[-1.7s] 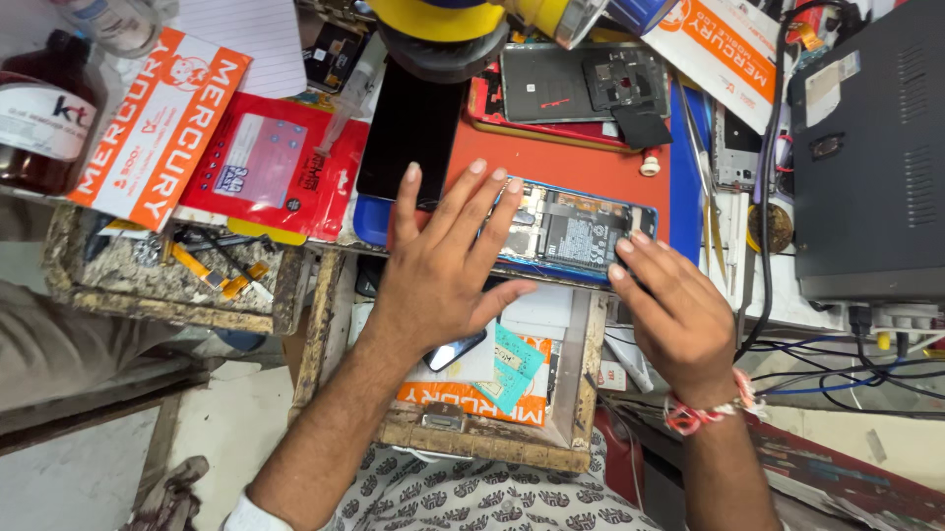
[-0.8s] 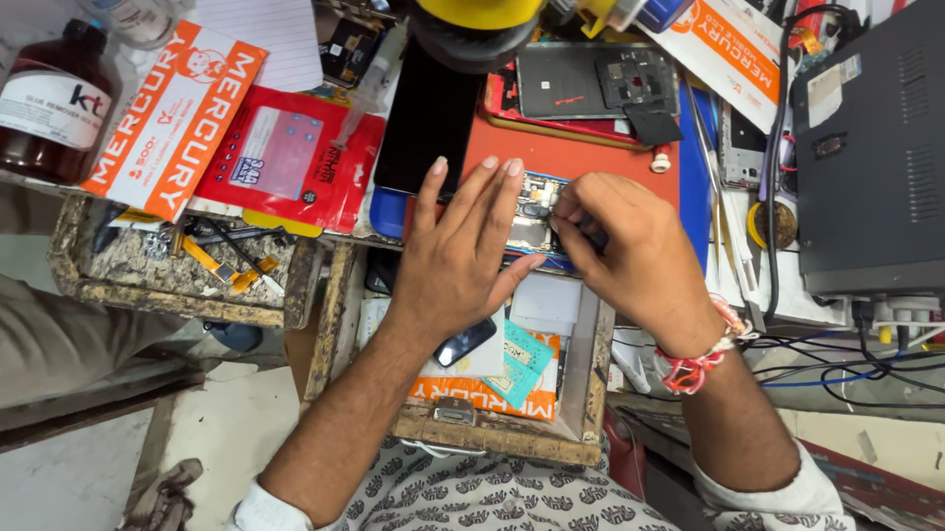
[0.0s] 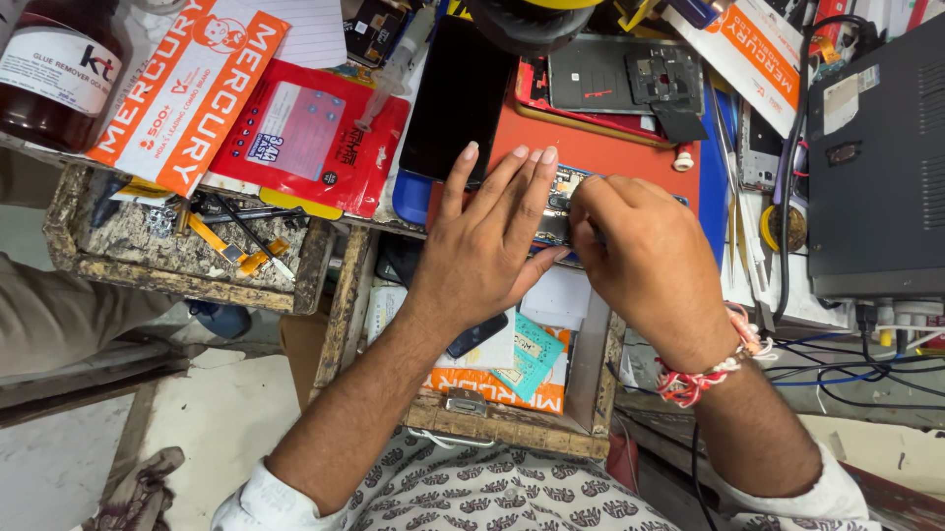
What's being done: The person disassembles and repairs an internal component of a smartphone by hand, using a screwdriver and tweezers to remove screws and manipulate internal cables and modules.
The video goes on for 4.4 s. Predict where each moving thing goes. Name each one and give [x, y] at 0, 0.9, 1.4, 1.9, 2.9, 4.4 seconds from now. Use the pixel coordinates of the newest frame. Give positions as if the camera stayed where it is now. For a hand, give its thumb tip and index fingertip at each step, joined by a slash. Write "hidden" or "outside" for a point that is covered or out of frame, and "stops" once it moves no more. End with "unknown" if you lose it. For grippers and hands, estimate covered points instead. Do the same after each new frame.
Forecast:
right hand: [582, 228]/[586, 219] [580, 237]/[604, 225] [580, 238]/[600, 229] [571, 244]/[584, 240] [576, 242]/[594, 230] [611, 272]/[645, 185]

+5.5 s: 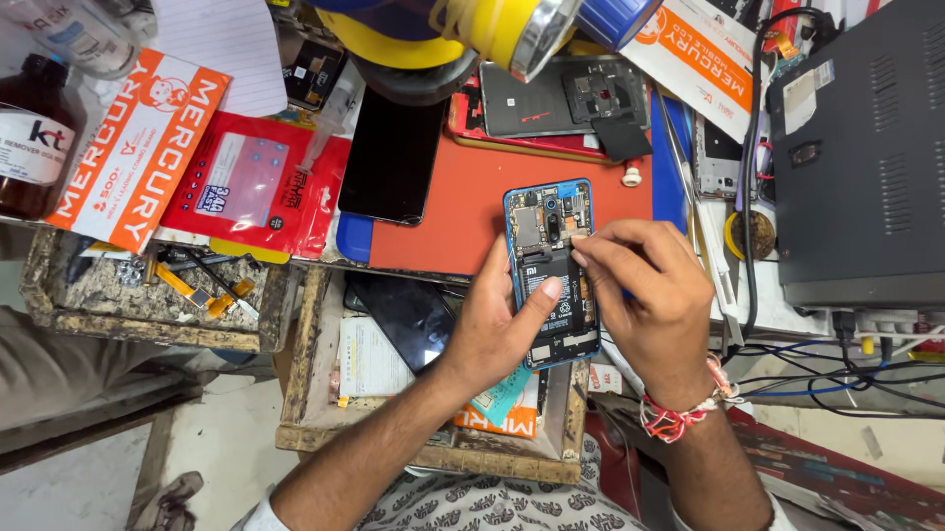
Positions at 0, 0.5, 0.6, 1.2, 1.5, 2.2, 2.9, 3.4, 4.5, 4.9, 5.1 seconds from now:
left hand: [555, 283]/[553, 241] [554, 286]/[550, 248] [554, 287]/[550, 246] [554, 289]/[553, 250] [556, 289]/[554, 246] [553, 288]/[552, 246] [555, 290]/[551, 246] [528, 269]/[551, 243] [524, 274]/[550, 241] stops
right hand: [582, 254]/[582, 238] [579, 253]/[583, 240] [579, 253]/[584, 241] [659, 272]/[652, 268] [622, 257]/[635, 231] [573, 275]/[564, 245] [570, 286]/[521, 279] [555, 288]/[568, 243] [572, 308]/[597, 275] [540, 280]/[537, 255] [535, 280]/[537, 256]

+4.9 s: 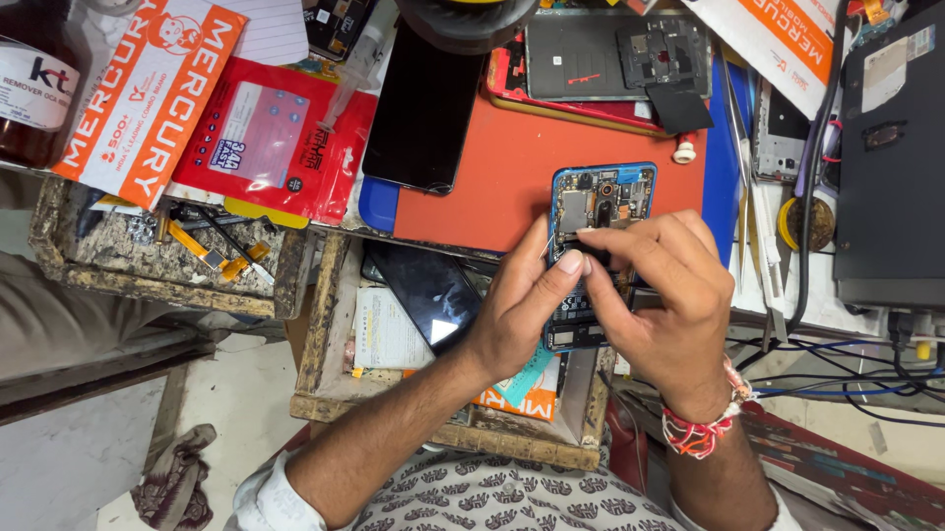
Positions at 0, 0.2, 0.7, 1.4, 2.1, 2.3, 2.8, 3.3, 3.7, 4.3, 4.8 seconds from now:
opened blue smartphone: [598, 257] [598, 258] [601, 259] [601, 257] [598, 256] [593, 250] [607, 232] [607, 220] [601, 217] stops
red and white screwdriver: [685, 149] [685, 149] [685, 149] [685, 149] [685, 149] [685, 149] [685, 149] [685, 149] [685, 149] [692, 152] [772, 131]
left hand: [574, 258]/[600, 224] [576, 258]/[601, 221] [579, 260]/[604, 227] [580, 260]/[608, 235] [579, 258]/[607, 222] [577, 258]/[601, 215] [581, 278]/[605, 225] [563, 263]/[547, 160] [587, 281]/[551, 137] [581, 264]/[538, 139] [559, 243]/[536, 143]
right hand: [588, 261]/[588, 233] [582, 260]/[589, 235] [588, 264]/[600, 244] [592, 283]/[594, 261] [590, 277]/[618, 256] [564, 313]/[644, 247] [602, 312]/[656, 230] [625, 292]/[624, 200] [621, 290]/[613, 222] [718, 197]/[687, 161] [793, 185]/[802, 163]

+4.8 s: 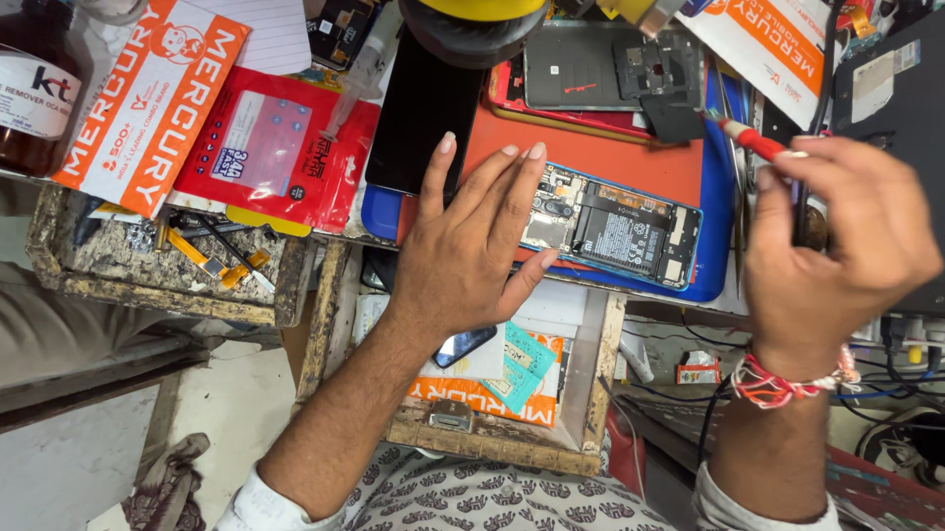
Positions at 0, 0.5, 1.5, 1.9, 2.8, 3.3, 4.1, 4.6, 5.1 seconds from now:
red and white screwdriver: [759, 143] [763, 146] [632, 124] [625, 123] [612, 141] [611, 139] [605, 134] [602, 125] [616, 131]
left hand: [554, 251]/[531, 155] [551, 248]/[530, 153] [559, 257]/[522, 150] stops
right hand: [780, 195]/[787, 174] [767, 160]/[817, 127] [602, 151]/[688, 81] [594, 153]/[675, 85] [585, 154]/[653, 119] [578, 157]/[653, 110] [577, 161]/[634, 117] [574, 170]/[638, 83] [590, 160]/[665, 98]

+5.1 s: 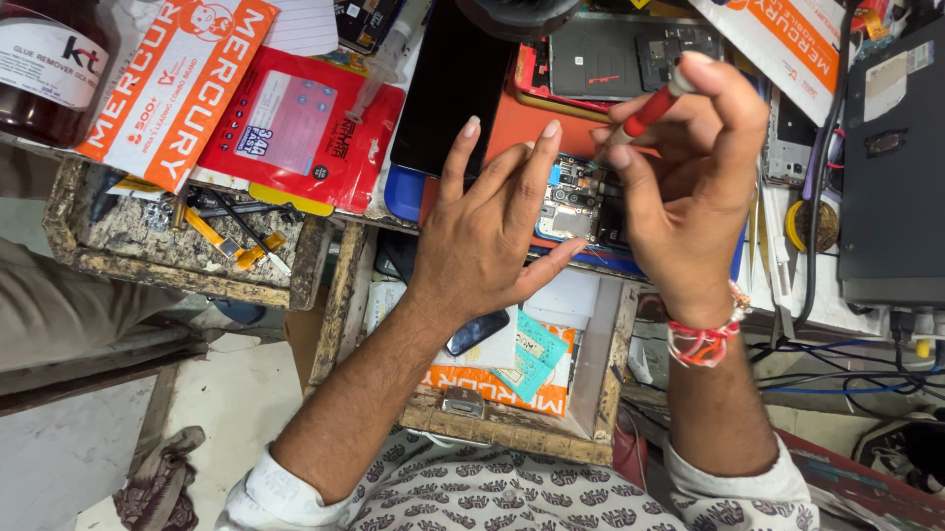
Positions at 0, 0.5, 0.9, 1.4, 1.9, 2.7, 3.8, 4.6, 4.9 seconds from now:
opened blue smartphone: [608, 207] [608, 207] [608, 207] [608, 207] [608, 207] [627, 216] [643, 215] stops
red and white screwdriver: [645, 115] [684, 120] [783, 133] [730, 170] [696, 164] stops
left hand: [582, 242]/[546, 128] [565, 204]/[550, 166] [542, 181]/[542, 168] [526, 136]/[524, 128] [532, 138]/[531, 120] [582, 263]/[558, 143] [569, 275]/[566, 145] stops
right hand: [615, 145]/[699, 82] [645, 136]/[766, 66] [738, 142]/[844, 127] [721, 169]/[746, 156] [697, 164]/[705, 147] [604, 269]/[621, 214] [603, 275]/[617, 249] [603, 275]/[626, 264] [610, 275]/[622, 263]

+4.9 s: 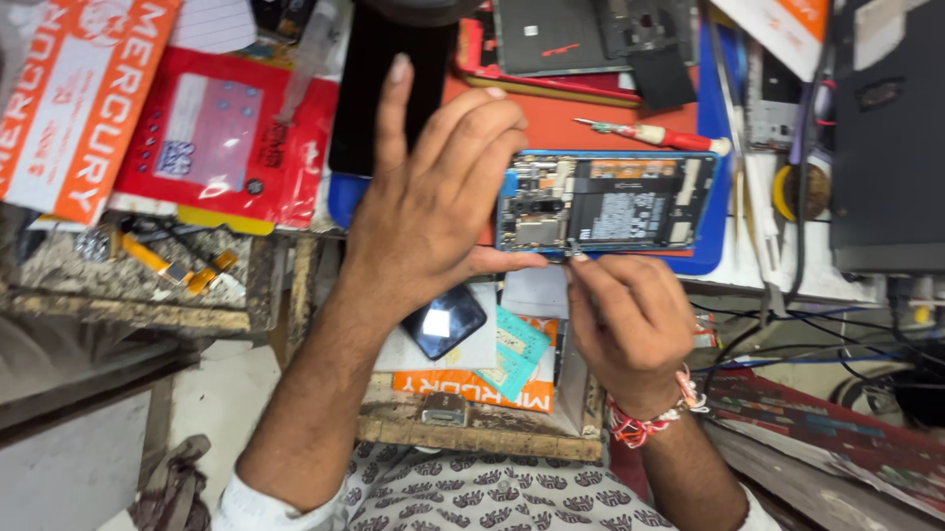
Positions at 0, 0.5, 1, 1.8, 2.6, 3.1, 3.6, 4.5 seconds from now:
gold-tinted metal tweezers: [741, 192] [741, 192] [750, 203] [668, 305] [607, 320] [578, 326] [596, 321] [556, 288]
left hand: [537, 274]/[512, 129] [540, 263]/[515, 129] [532, 269]/[500, 128] [533, 270]/[498, 130] [533, 265]/[496, 133] [531, 263]/[498, 135] [531, 263]/[501, 140] [529, 264]/[522, 151]
right hand: [574, 268]/[582, 257] [694, 237]/[706, 249] [745, 215]/[762, 221] [632, 295]/[663, 281] [557, 284]/[583, 268] [541, 295]/[560, 282] [552, 292]/[578, 274] [538, 294]/[550, 282]

